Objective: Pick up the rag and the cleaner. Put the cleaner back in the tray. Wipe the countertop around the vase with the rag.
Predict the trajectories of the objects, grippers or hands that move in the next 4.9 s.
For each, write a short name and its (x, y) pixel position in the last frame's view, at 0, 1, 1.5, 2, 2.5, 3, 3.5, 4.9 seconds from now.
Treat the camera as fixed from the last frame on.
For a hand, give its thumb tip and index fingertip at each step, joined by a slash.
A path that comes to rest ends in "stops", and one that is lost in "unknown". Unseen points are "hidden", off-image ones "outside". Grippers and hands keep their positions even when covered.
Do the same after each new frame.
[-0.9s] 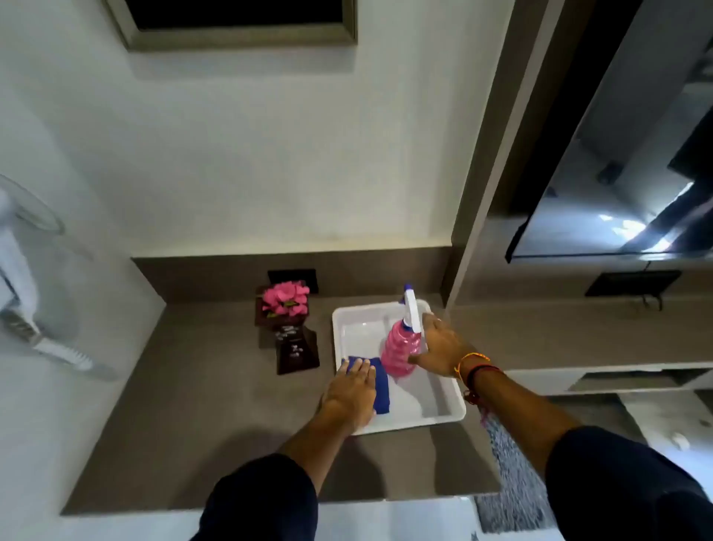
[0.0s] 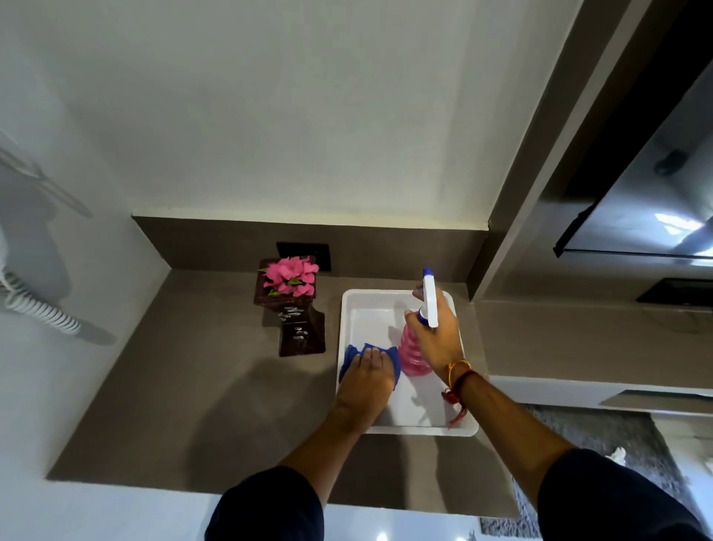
blue rag: (371, 359) (259, 397) (289, 372) (301, 364) (294, 366) (277, 388) (267, 324) (298, 361)
pink spray cleaner bottle: (417, 338) (317, 457) (367, 365) (402, 348) stops
left hand: (382, 385)/(382, 352) (246, 434)/(244, 390) (272, 394)/(275, 353) (287, 380)/(290, 351) (296, 367)/(294, 353) (277, 376)/(274, 375) (282, 321)/(246, 317) (329, 382)/(310, 342)
right hand: (408, 311)/(421, 288) (278, 400)/(292, 389) (342, 319)/(360, 305) (387, 324)/(403, 301) (312, 311)/(337, 247) (291, 304)/(304, 249) (288, 308)/(307, 260) (289, 309)/(306, 267)

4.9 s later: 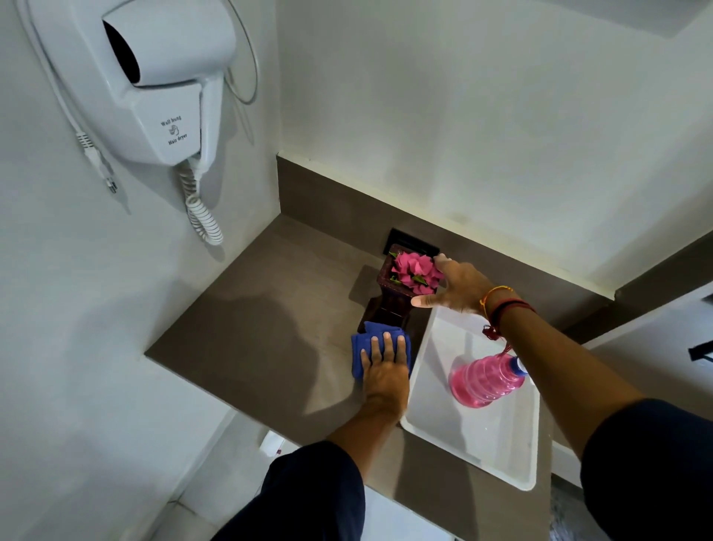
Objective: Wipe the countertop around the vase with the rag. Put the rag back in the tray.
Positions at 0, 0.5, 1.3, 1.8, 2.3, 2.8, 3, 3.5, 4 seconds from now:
blue rag: (380, 346) (365, 352) (378, 308) (388, 323) (368, 343) (379, 359) (406, 387) (457, 426) (454, 413)
left hand: (401, 377)/(398, 334) (363, 340)/(361, 336) (390, 328)/(377, 299) (389, 356)/(399, 315) (369, 380)/(389, 339) (368, 382)/(390, 342) (408, 424)/(430, 377) (455, 409)/(451, 371) (452, 392)/(449, 380)
right hand: (410, 302)/(430, 267) (409, 303)/(431, 268) (410, 300)/(432, 260) (411, 300)/(432, 260) (410, 301)/(433, 261) (436, 315)/(430, 355) (449, 364)/(421, 387) (478, 427)/(465, 400) (476, 419)/(487, 408)

